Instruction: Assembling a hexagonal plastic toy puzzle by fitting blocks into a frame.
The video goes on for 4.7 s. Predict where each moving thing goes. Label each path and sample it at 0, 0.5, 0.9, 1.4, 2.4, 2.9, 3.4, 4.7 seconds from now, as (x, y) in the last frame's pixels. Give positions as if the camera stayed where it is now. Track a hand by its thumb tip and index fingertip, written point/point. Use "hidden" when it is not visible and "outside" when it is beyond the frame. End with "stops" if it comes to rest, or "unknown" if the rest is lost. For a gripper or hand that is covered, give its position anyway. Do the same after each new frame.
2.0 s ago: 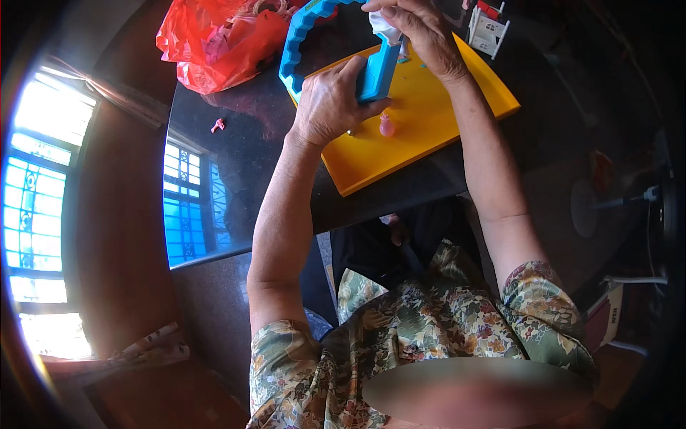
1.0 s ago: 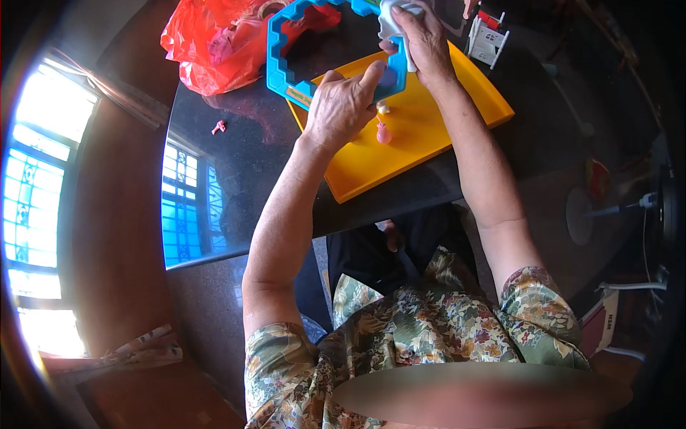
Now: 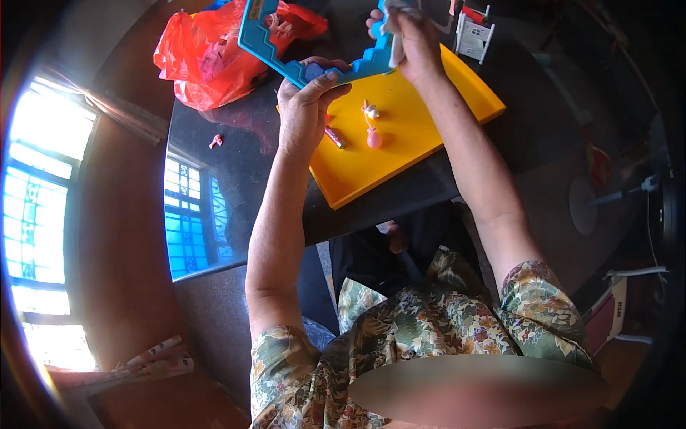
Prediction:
blue hexagonal puzzle frame: (316, 32) (315, 34) (298, 34) (297, 42) (309, 44) (270, 40) (301, 38) (300, 45)
white cleaning wipe: (397, 28) (390, 36) (360, 47) (361, 40) (369, 36) (359, 38) (364, 37) (374, 43)
left hand: (329, 70)/(321, 60) (319, 74)/(315, 64) (283, 69)/(278, 57) (297, 70)/(299, 61) (308, 75)/(303, 52) (277, 64)/(265, 53) (315, 77)/(300, 58) (309, 82)/(299, 65)
right hand: (390, 6)/(382, 7) (388, 7)/(381, 9) (363, 28)/(350, 25) (361, 29)/(366, 21) (379, 23)/(364, 21) (361, 29)/(359, 25) (364, 33)/(356, 25) (372, 23)/(371, 22)

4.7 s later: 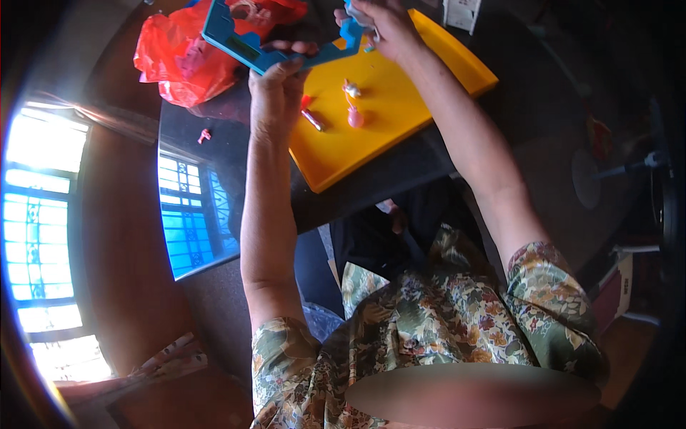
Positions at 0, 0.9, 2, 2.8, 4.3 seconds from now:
blue hexagonal puzzle frame: (284, 27) (280, 16) (317, 35) (324, 44) (335, 38)
white cleaning wipe: (362, 19) (344, 31) (372, 9) (378, 29) (380, 18)
left hand: (295, 63)/(284, 46) (292, 62)/(272, 47) (289, 52)/(276, 42) (249, 47)/(262, 41) (309, 55)/(307, 40)
right hand: outside (340, 11)/(335, 10) outside outside outside

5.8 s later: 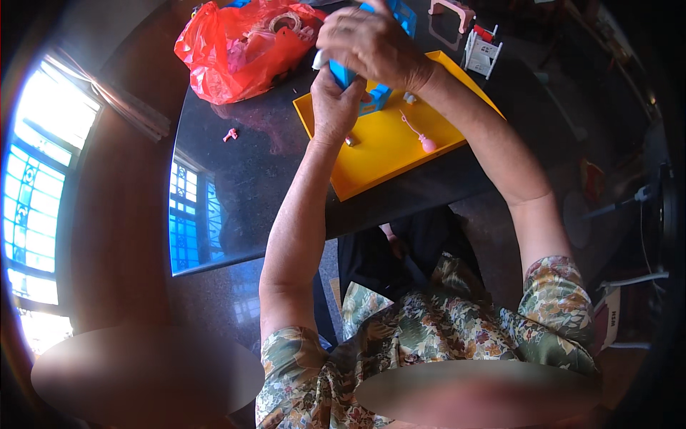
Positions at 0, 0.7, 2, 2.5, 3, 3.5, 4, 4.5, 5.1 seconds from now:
blue hexagonal puzzle frame: (375, 59) (356, 55) (311, 55) (336, 66) (342, 78) (341, 80) (336, 83) (336, 82) (328, 74)
white cleaning wipe: (320, 58) (388, 51) (321, 85) (360, 75) (345, 88) (339, 88) (336, 80) (335, 81) (320, 78)
left hand: (360, 76)/(354, 69) (359, 76)/(351, 62) (266, 67)/(284, 67) (291, 62)/(305, 59) (310, 64)/(317, 51) (304, 64)/(314, 50) (299, 65)/(311, 48) (296, 63)/(312, 49) (297, 59)/(301, 51)
right hand: (325, 56)/(325, 50) (394, 13)/(395, 5) (328, 95)/(318, 82) (355, 75)/(347, 68) (342, 85)/(331, 80) (338, 92)/(330, 87) (345, 80)/(333, 76) (348, 97)/(332, 91) (335, 106)/(322, 100)

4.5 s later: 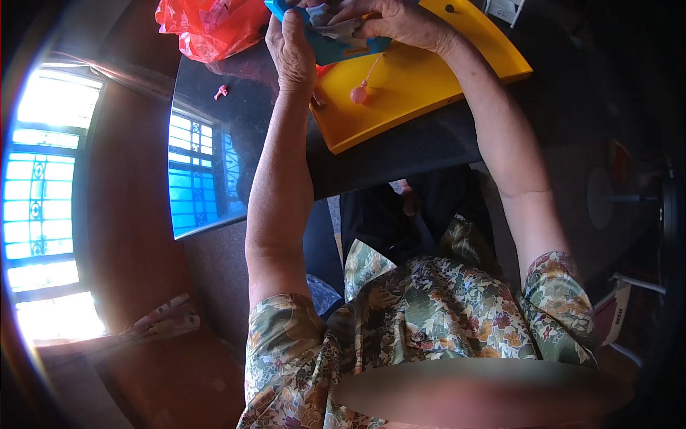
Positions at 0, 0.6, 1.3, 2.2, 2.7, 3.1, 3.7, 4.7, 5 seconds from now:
blue hexagonal puzzle frame: (334, 24) (327, 16) (339, 16) (328, 22) (319, 29) (330, 35) (318, 32) (340, 22) (331, 23)
white cleaning wipe: (334, 24) (318, 22) (331, 31) (316, 13) (322, 27) (335, 27) (339, 33) (379, 29) (368, 29)
left hand: (285, 7)/outside (286, 2)/outside (274, 11)/(283, 12) (271, 10)/(279, 11) (281, 5)/(281, 10) (279, 5)/(288, 6) (277, 7)/(275, 6) (335, 25)/(331, 16) (320, 14)/(301, 2)
right hand: (350, 40)/(331, 34) (337, 50)/(322, 44) (336, 39)/(320, 32) (324, 40)/(313, 33) (350, 39)/(341, 40) (353, 43)/(339, 45) (366, 45)/(357, 49) (379, 27)/(382, 28) (374, 31)/(376, 31)

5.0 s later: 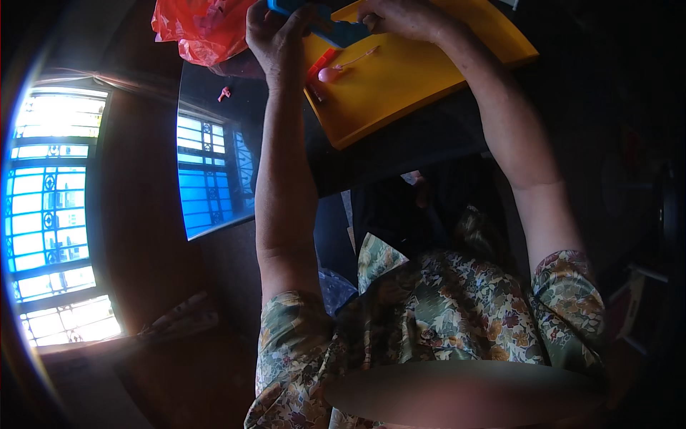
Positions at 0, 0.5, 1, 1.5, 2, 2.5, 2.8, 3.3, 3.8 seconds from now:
blue hexagonal puzzle frame: (327, 17) (346, 16) (346, 21) (357, 16) (350, 19) (339, 16) (320, 3) outside outside
white cleaning wipe: (367, 20) (367, 9) (358, 7) (367, 5) (369, 17) (388, 11) (399, 1) outside outside
left hand: (313, 8)/outside (332, 11)/outside (322, 8)/outside (327, 6)/outside (324, 8)/outside (300, 13)/outside (275, 16)/(277, 5) (297, 5)/outside (395, 23)/outside
right hand: (373, 22)/(375, 22) (365, 19)/(360, 15) (352, 20)/(352, 14) (365, 16)/(362, 12) (371, 24)/(368, 22) outside outside outside outside

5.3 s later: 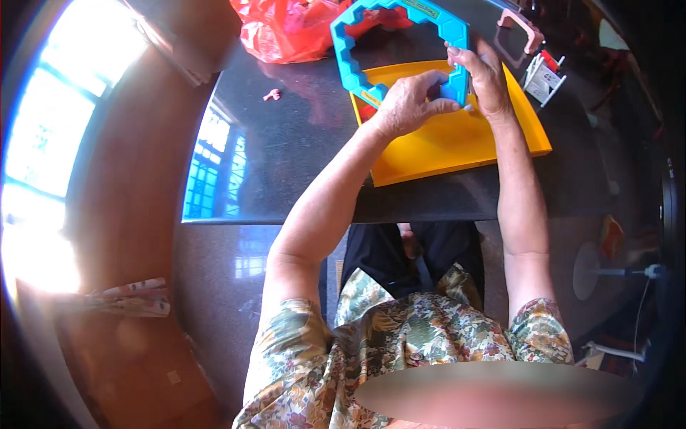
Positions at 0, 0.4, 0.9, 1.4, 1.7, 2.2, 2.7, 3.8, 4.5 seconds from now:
blue hexagonal puzzle frame: (401, 51) (439, 25) (431, 26) (439, 37) (442, 39) (443, 42) (444, 46) (427, 62) (405, 84)
white cleaning wipe: (469, 99) (482, 67) (490, 82) (496, 84) (499, 90) (501, 89) (503, 90) (481, 94) (460, 102)
red plastic bag of toys: (292, 28) (292, 28) (284, 31) (293, 36) (294, 41) (297, 44) (294, 47) (295, 52) (300, 56)
left hand: (458, 107)/(444, 89) (382, 10)/(380, 2) (290, 42)/(284, 42) (285, 54)/(275, 53) (283, 57)/(278, 45) (325, 78)/(347, 72) (311, 67)/(328, 60) (287, 41)/(295, 36) (414, 107)/(415, 92)
right hand: (457, 48)/(446, 38) (490, 37)/(482, 38) (507, 46)/(496, 44) (504, 48)/(495, 43) (504, 48)/(496, 43) (505, 52)/(499, 45) (508, 51)/(502, 43) (486, 59)/(478, 57) (455, 64)/(448, 70)

